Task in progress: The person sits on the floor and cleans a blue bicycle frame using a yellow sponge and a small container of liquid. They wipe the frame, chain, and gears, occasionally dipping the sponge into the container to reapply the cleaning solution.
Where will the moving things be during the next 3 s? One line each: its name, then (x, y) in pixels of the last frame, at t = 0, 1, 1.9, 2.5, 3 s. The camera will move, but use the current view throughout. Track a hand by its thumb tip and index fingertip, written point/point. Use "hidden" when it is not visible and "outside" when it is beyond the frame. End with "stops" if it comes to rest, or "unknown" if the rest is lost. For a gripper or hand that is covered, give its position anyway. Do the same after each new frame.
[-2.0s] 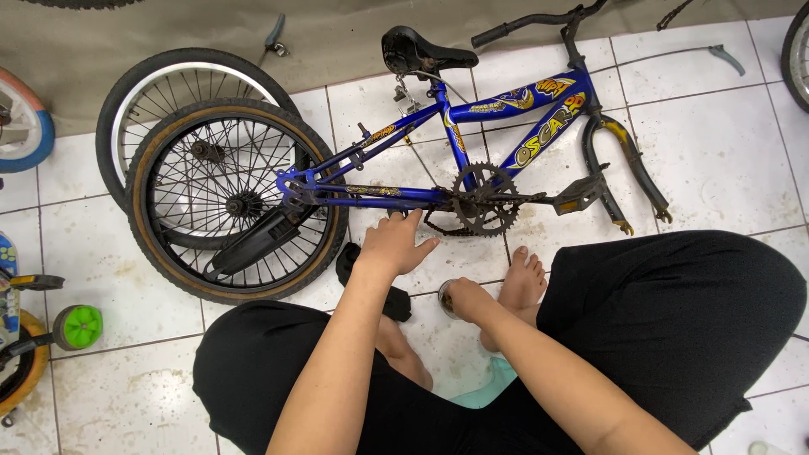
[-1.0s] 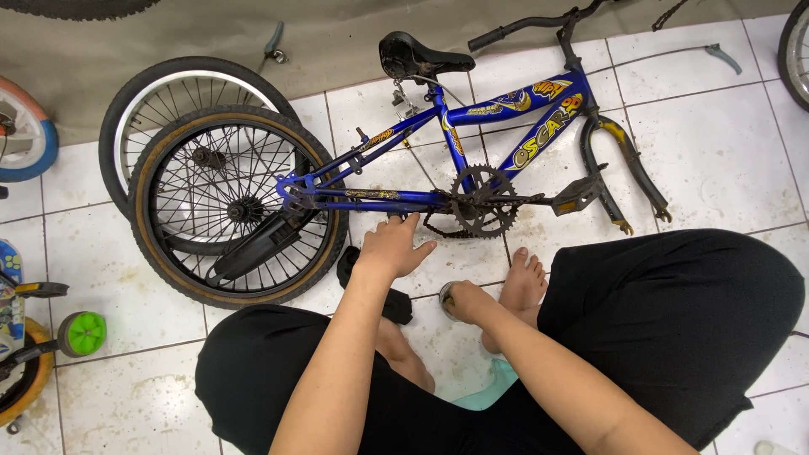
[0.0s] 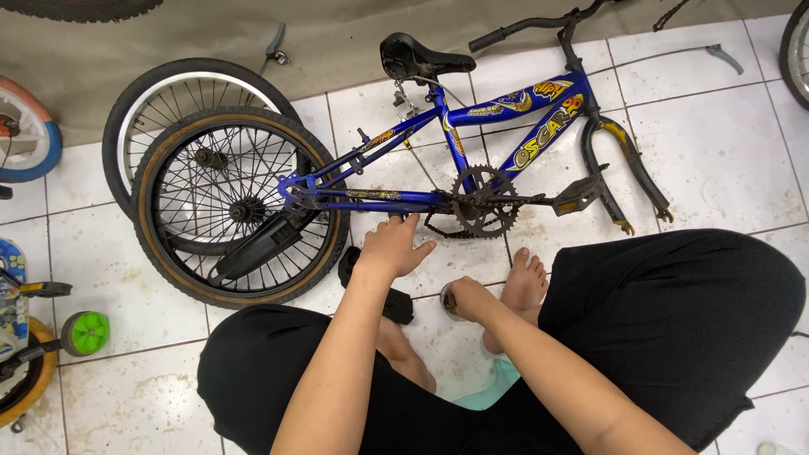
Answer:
blue bicycle frame: (451, 138) (447, 140) (447, 163) (451, 159) (455, 134)
yellow sponge: (450, 301) (450, 300) (456, 271) (497, 144) (489, 150)
left hand: (431, 244)/(414, 218) (363, 188)/(367, 192) (358, 211)/(362, 215) (458, 239)/(438, 209) (435, 196)/(414, 179)
right hand: (460, 307)/(455, 301) (456, 310)/(448, 301) (457, 287)/(451, 272) (507, 153)/(492, 141) (496, 158)/(478, 144)

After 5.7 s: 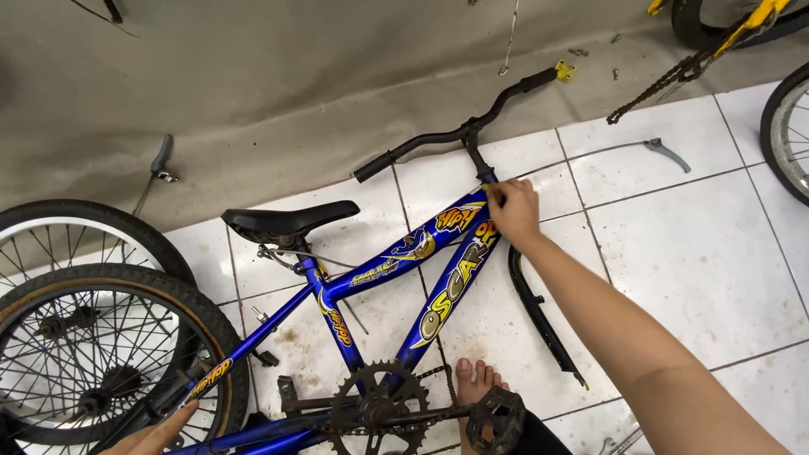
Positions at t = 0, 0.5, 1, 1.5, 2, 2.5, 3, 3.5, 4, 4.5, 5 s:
blue bicycle frame: hidden (332, 317) (338, 323) (320, 337) (320, 337) (324, 330) (319, 328) (321, 327) (321, 320) (326, 310) (325, 302)
yellow sponge: (490, 192) (436, 243) (390, 268) (406, 241) (408, 233) (402, 268) (400, 330) (395, 340) (388, 336) (441, 288) (494, 211)
right hand: (488, 194)/(489, 194) (435, 246)/(433, 241) (391, 273)/(384, 265) (402, 248)/(403, 245) (405, 241)/(407, 236) (409, 282)/(400, 272) (405, 336)/(402, 329) (406, 350)/(398, 342) (401, 342)/(388, 334) (439, 296)/(436, 292) (490, 219)/(490, 213)

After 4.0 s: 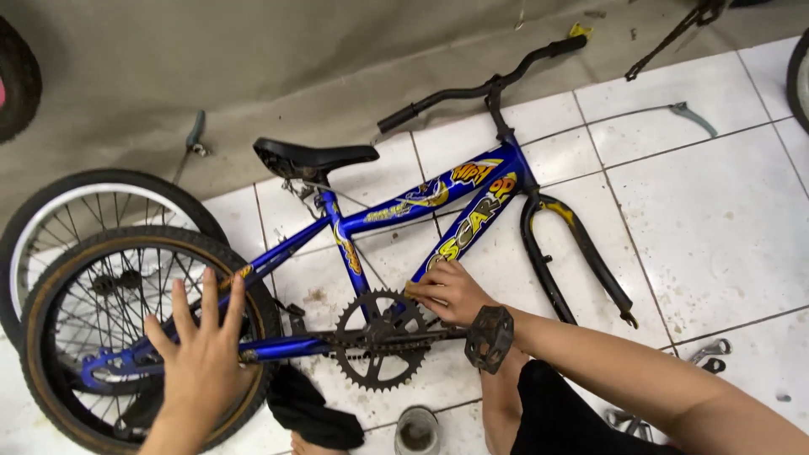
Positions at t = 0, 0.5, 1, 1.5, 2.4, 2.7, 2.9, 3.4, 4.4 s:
yellow sponge: (412, 291) (462, 247) (513, 174) (510, 178) (528, 180) (511, 159) (476, 180) (499, 170) (392, 220)
left hand: (253, 364)/(234, 278) (255, 347)/(211, 276) (240, 361)/(210, 288) (199, 337)/(196, 296) (234, 377)/(202, 293) (244, 369)/(204, 291) (246, 368)/(202, 287) (246, 363)/(206, 287) (253, 354)/(209, 279)
right hand: (425, 297)/(412, 288) (460, 254)/(457, 250) (509, 182)/(509, 177) (509, 184)/(508, 180) (530, 184)/(528, 179) (511, 165)/(512, 164) (476, 184)/(476, 183) (495, 171)/(501, 171) (398, 230)/(391, 221)

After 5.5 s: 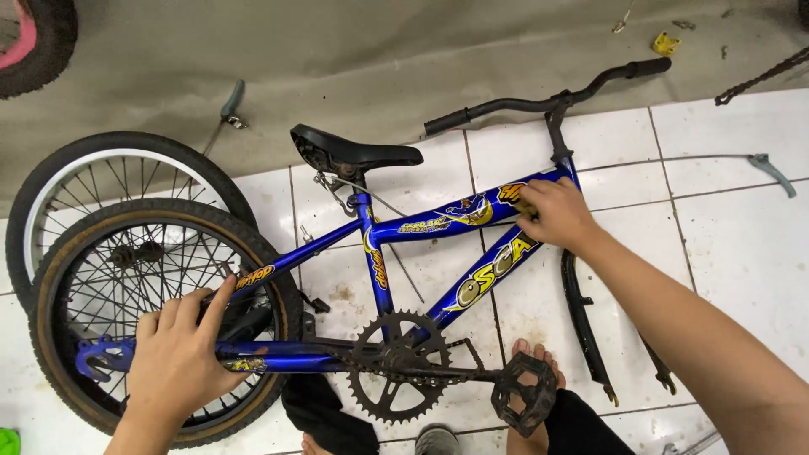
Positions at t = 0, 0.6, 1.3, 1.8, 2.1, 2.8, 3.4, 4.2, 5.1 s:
blue bicycle frame: (377, 264) (378, 259) (375, 267) (377, 259) (374, 255) (363, 259) (359, 263) (355, 262) (369, 261)
yellow sponge: (523, 203) (387, 227) (524, 181) (396, 222) (522, 182) (541, 171) (558, 147) (570, 167) (561, 189)
left hand: (266, 357)/(223, 275) (265, 354)/(229, 269) (259, 360)/(222, 276) (268, 353)/(231, 272) (266, 349)/(228, 268) (206, 307)/(217, 278) (206, 316)/(213, 283) (200, 311)/(206, 284) (217, 310)/(224, 277)
right hand: (521, 214)/(523, 206) (396, 232)/(392, 225) (519, 181)/(528, 179) (413, 233)/(399, 218) (527, 193)/(523, 182) (547, 180)/(542, 171) (570, 150)/(569, 149) (577, 176)/(568, 170) (565, 201)/(559, 196)

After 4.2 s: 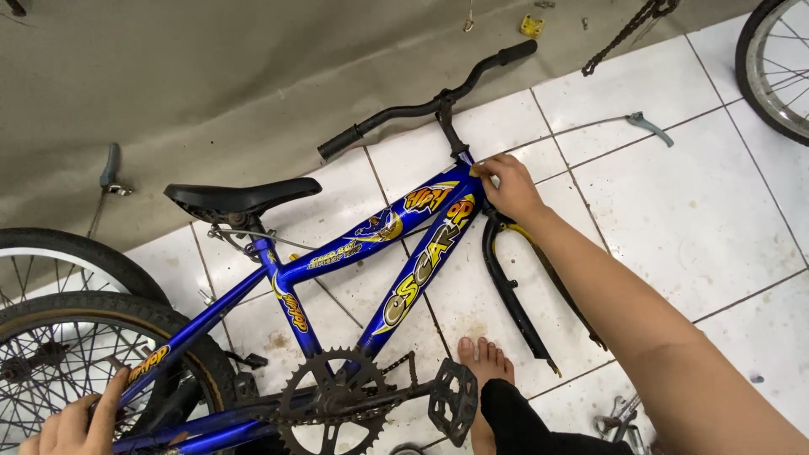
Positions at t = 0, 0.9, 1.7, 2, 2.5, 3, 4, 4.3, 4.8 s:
yellow sponge: (477, 171) (472, 194) (483, 192) (486, 203) (486, 188) (460, 221) (365, 344) (382, 305) (462, 227)
left hand: (117, 411)/(118, 378) (131, 407)/(132, 369) (145, 416)/(115, 364) (184, 438)/(123, 363) (191, 437)/(130, 360) (195, 435)/(129, 359) (166, 430)/(126, 350) (173, 426)/(127, 349) (170, 432)/(125, 354)
right hand: (485, 178)/(476, 173) (477, 205)/(471, 202) (489, 201)/(489, 197) (489, 211)/(487, 202) (494, 198)/(490, 193) (463, 228)/(461, 222) (380, 351)/(364, 345) (389, 322)/(386, 310) (462, 237)/(460, 228)

